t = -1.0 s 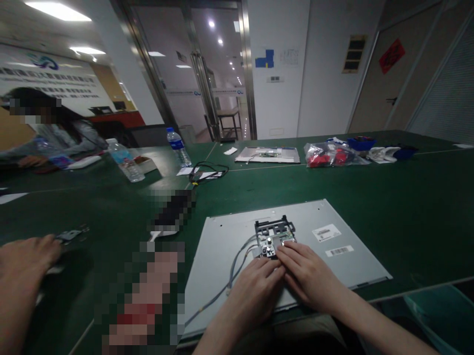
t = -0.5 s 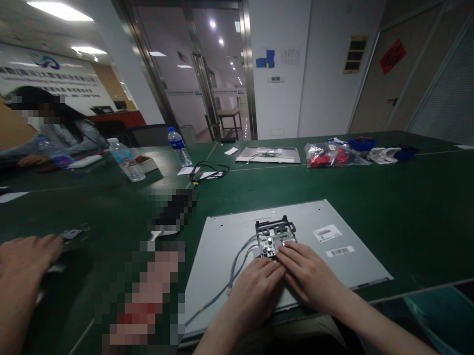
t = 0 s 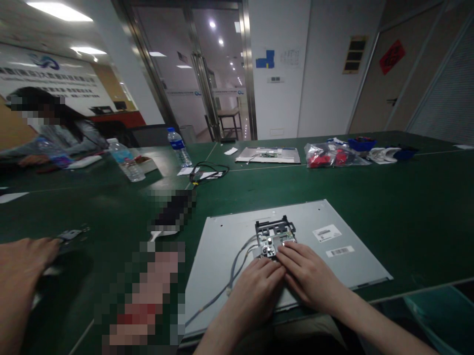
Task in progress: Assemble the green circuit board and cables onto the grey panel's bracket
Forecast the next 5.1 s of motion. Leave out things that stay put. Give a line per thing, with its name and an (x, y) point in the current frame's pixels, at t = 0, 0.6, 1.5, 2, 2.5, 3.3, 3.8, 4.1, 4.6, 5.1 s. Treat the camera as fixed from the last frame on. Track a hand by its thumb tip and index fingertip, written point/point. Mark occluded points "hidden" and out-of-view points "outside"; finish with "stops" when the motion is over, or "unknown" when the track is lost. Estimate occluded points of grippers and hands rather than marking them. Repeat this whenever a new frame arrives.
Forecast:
left hand: (282, 282)/(290, 276) (282, 283)/(291, 277) (282, 283)/(291, 276) (283, 283)/(291, 276) (282, 283)/(290, 277) (282, 283)/(291, 276) (283, 283)/(290, 277) (284, 282)/(291, 274) (265, 262)/(271, 250) (271, 265)/(275, 267)

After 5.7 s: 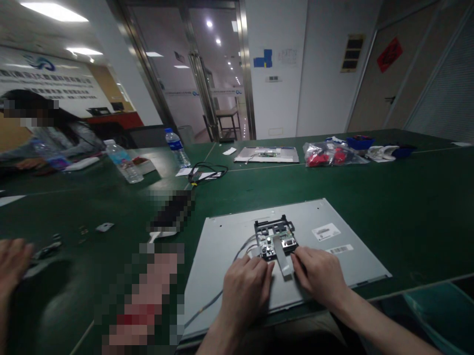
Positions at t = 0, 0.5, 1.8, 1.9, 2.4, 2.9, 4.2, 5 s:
flat grey ribbon cable: (281, 258) (281, 258) (281, 258) (281, 258) (281, 258) (280, 256) (276, 244) (275, 243)
left hand: (271, 266)/(267, 277) (270, 265)/(266, 276) (276, 272)/(275, 278) (276, 271)/(275, 278) (276, 271)/(275, 278) (278, 274)/(280, 274) (283, 281)/(283, 285) (284, 280)/(282, 287)
right hand: (296, 257)/(299, 265) (291, 263)/(296, 273) (295, 262)/(296, 269) (295, 261)/(296, 268) (295, 263)/(296, 269) (291, 266)/(289, 270) (286, 277)/(270, 256) (285, 277)/(271, 256)

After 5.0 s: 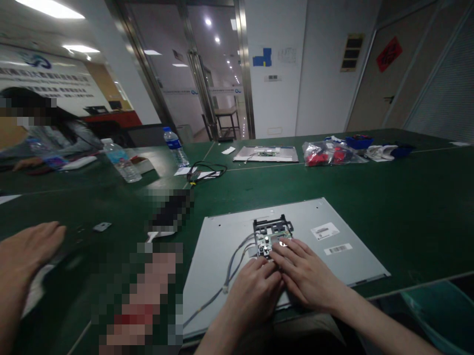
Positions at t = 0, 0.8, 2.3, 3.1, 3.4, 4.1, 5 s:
grey wire cable: (230, 261) (230, 261) (245, 241) (245, 241) (245, 241) (245, 240) (233, 261)
flat grey ribbon cable: (274, 243) (274, 243) (276, 247) (276, 247) (276, 247) (277, 251) (279, 254)
left hand: (283, 279)/(281, 286) (282, 279)/(281, 284) (248, 257)/(256, 250) (248, 260)/(260, 251) (249, 261)/(260, 251) (250, 261)/(260, 251) (270, 270)/(280, 254)
right hand: (284, 276)/(269, 255) (284, 276)/(270, 256) (286, 275)/(272, 258) (287, 275)/(273, 259) (287, 275)/(273, 259) (285, 276)/(277, 267) (284, 275)/(280, 270)

